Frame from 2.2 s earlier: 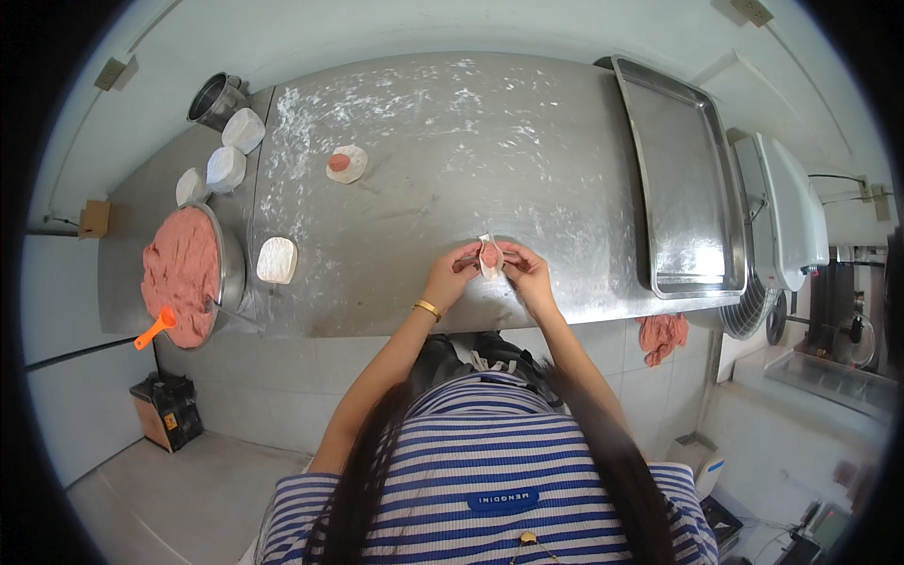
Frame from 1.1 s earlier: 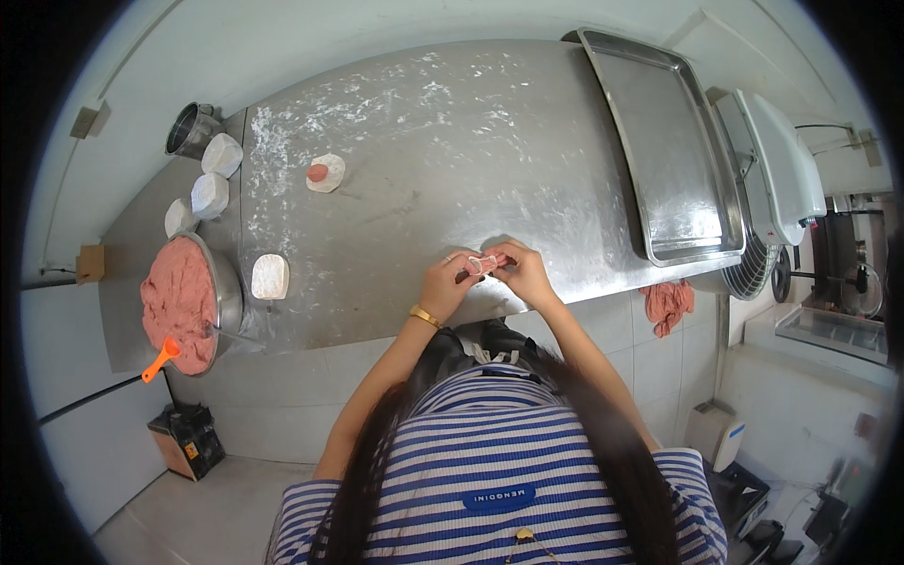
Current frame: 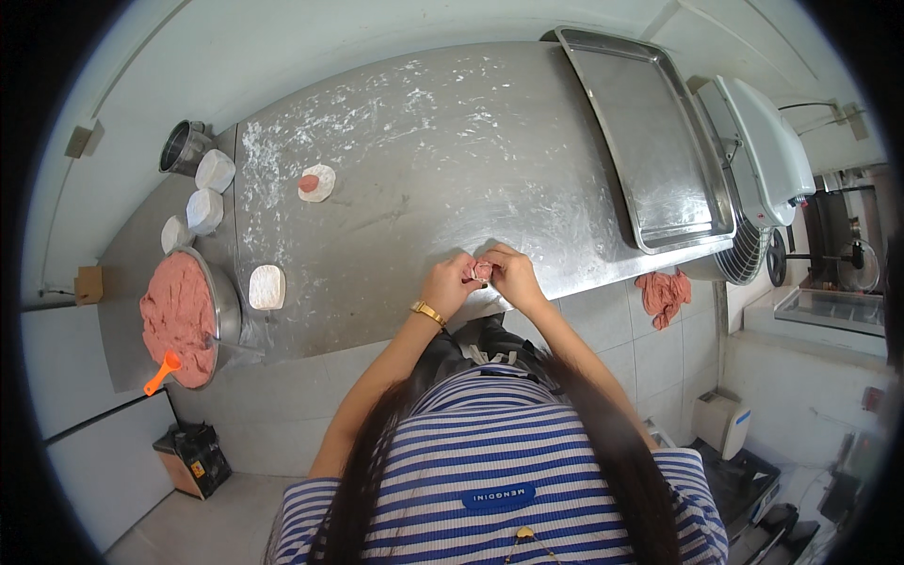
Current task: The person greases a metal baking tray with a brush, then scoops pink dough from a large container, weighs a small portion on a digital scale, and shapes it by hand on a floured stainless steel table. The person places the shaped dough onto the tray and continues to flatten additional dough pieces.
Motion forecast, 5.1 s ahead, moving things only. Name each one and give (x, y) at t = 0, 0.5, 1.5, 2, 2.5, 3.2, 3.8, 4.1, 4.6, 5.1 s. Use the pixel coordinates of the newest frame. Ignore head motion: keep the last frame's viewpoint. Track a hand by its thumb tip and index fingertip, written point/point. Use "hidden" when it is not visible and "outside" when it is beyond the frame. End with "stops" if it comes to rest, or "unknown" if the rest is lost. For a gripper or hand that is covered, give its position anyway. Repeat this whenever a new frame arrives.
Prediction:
pink-filled dumpling in white wrapper: (482, 270) (485, 271) (547, 278) (715, 336) (770, 327) (789, 398) (793, 424) (786, 433) (780, 457) (781, 461)
left hand: (487, 280)/(470, 273) (487, 279)/(473, 273) (547, 275)/(556, 277) (714, 337)/(717, 333) (773, 327)/(769, 328) (792, 394)/(791, 397) (796, 420)/(795, 422) (789, 430)/(787, 431) (781, 457)/(779, 457) (781, 459)/(778, 463)
right hand: (494, 270)/(481, 256) (498, 274)/(489, 258) (556, 284)/(558, 274) (724, 353)/(733, 344) (756, 465)/(757, 466) (752, 504)/(747, 509) (751, 500)/(745, 507) (753, 500)/(747, 507) (778, 471)/(781, 473) (781, 462)/(786, 460)

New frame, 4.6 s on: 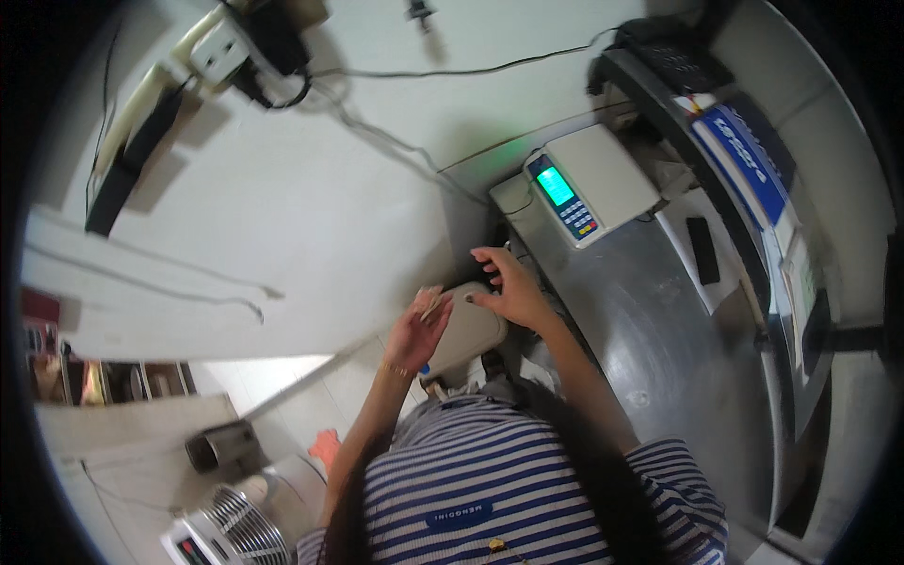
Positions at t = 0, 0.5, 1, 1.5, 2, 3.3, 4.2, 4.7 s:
pink-filled dumpling in white wrapper: (432, 302) (441, 288) (438, 296) (602, 185) (610, 181) (500, 204) outside outside
left hand: (430, 305)/(438, 291) (439, 285)/(458, 271) (441, 292)/(452, 281) (344, 365)/(349, 359) (354, 466)/(360, 465) (398, 520)/(404, 516) outside outside
right hand: (473, 298)/(482, 253) (443, 297)/(433, 273) (441, 297)/(431, 282) (600, 190)/(600, 176) (615, 181)/(622, 155) (480, 208)/(477, 200) outside outside

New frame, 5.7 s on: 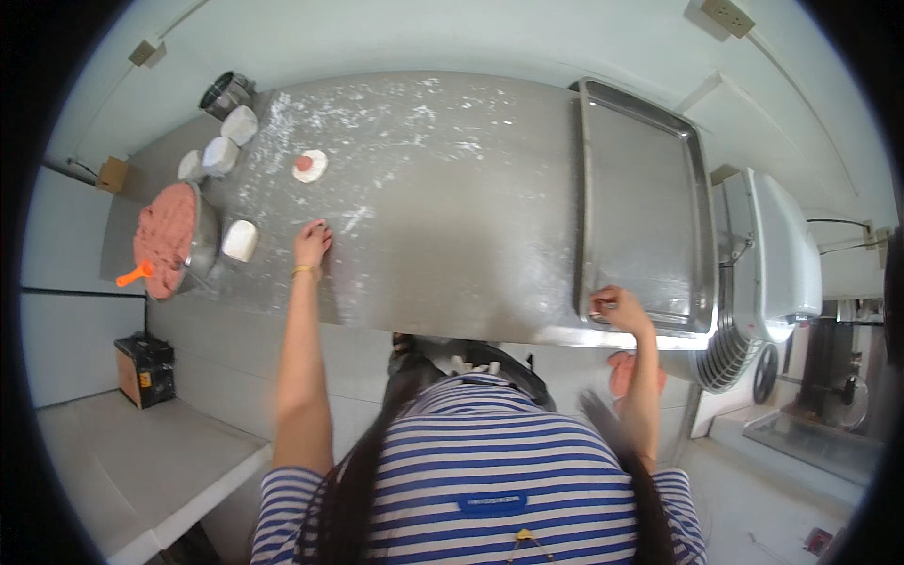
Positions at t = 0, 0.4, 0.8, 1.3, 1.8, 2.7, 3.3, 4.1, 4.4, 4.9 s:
pink-filled dumpling in white wrapper: (308, 165) (308, 168) (311, 165) (305, 185) (455, 260) (447, 287) (444, 280) (448, 266) (447, 272) (450, 288)
left hand: (321, 225)/(324, 219) (302, 180)/(294, 187) (301, 176)/(296, 179) (289, 187)/(297, 177) (429, 250)/(441, 234) (433, 290)/(434, 276) (444, 287)/(450, 271) (447, 270)/(444, 266) (446, 273)/(447, 269) (447, 293)/(445, 284)
right hand: (598, 307)/(592, 300) (600, 304)/(601, 286) (596, 307)/(591, 295) (601, 299)/(595, 281) (480, 244)/(466, 238) (474, 291)/(473, 283) (467, 285)/(462, 272) (473, 282)/(474, 265) (475, 282)/(473, 267) (480, 299)/(476, 280)

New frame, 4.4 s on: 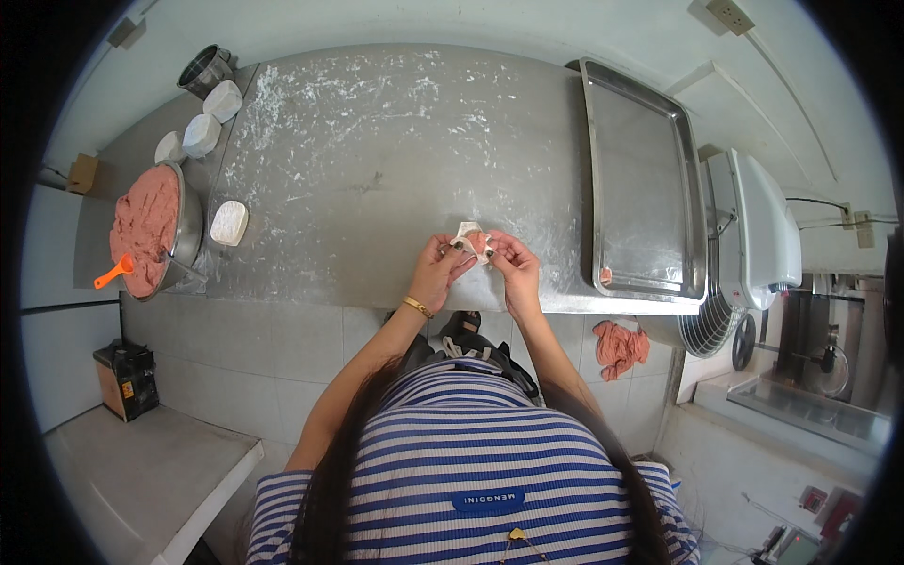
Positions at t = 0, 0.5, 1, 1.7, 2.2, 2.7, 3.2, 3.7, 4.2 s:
pink-filled dumpling in white wrapper: (473, 243) (470, 260) (466, 262) (468, 262) (462, 264) (466, 272) stops
left hand: (458, 245)/(458, 242) (455, 266)/(453, 258) (454, 268)/(452, 260) (448, 261)/(459, 243) (445, 260)/(454, 251) (447, 269)/(448, 264) stops
right hand: (490, 253)/(488, 238) (489, 271)/(484, 253) (483, 265)/(476, 255) (477, 281)/(483, 264) (483, 276)/(483, 269) (489, 272)/(490, 267) (489, 263)/(496, 261) (486, 270)/(483, 259) (488, 267)/(483, 258)

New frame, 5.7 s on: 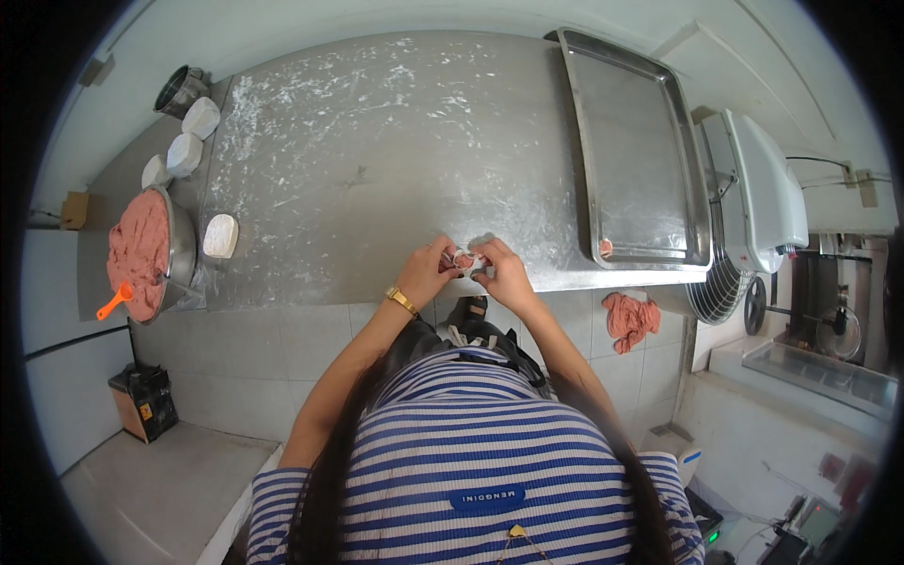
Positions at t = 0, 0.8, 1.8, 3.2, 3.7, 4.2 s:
pink-filled dumpling in white wrapper: (465, 261) (469, 260) (472, 258) (466, 257) (470, 256) (617, 244)
left hand: (458, 270)/(450, 254) (466, 275)/(459, 257) (461, 266)/(460, 252) (459, 266)/(455, 250) (441, 267)/(442, 252) (425, 263)/(427, 253)
right hand: (480, 270)/(474, 253) (481, 270)/(474, 249) (481, 267)/(472, 247) (478, 269)/(470, 248) (480, 263)/(474, 246) (621, 246)/(616, 235)

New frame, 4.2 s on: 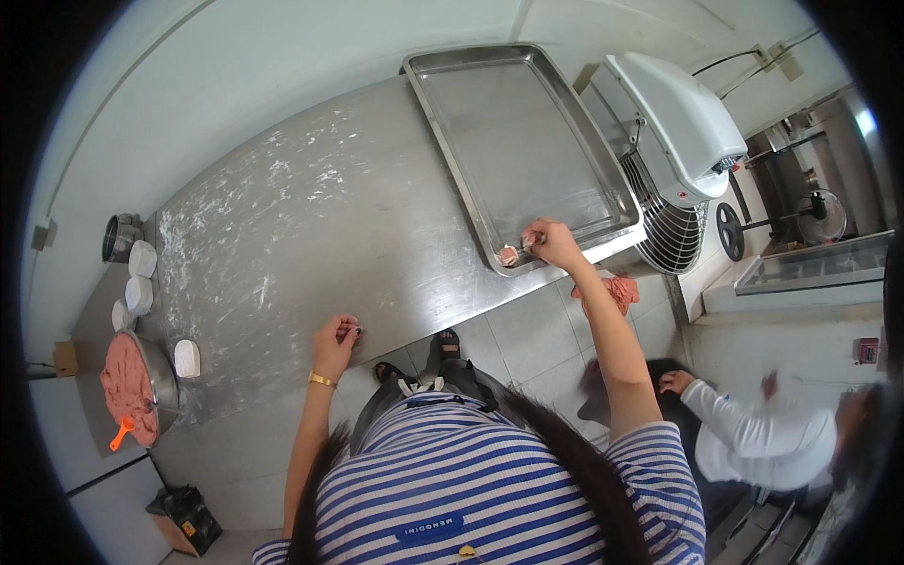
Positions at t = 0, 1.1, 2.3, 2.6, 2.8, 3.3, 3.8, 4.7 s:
pink-filled dumpling in white wrapper: (531, 242) (521, 251) (516, 253) (520, 254) (517, 252) (515, 257) (519, 251) (502, 248)
left hand: (354, 331)/(353, 322) (492, 289)/(496, 252) (439, 296)/(435, 266) (442, 305)/(438, 278) (439, 309)/(434, 285) (422, 317)/(418, 296) (417, 321)/(414, 300) (221, 360)/(217, 370)
right hand: (536, 242)/(526, 233) (527, 275)/(512, 247) (530, 279)/(499, 253) (530, 280)/(505, 250) (528, 279)/(500, 245) (523, 278)/(504, 253) (530, 275)/(509, 243) (448, 237)/(425, 208)

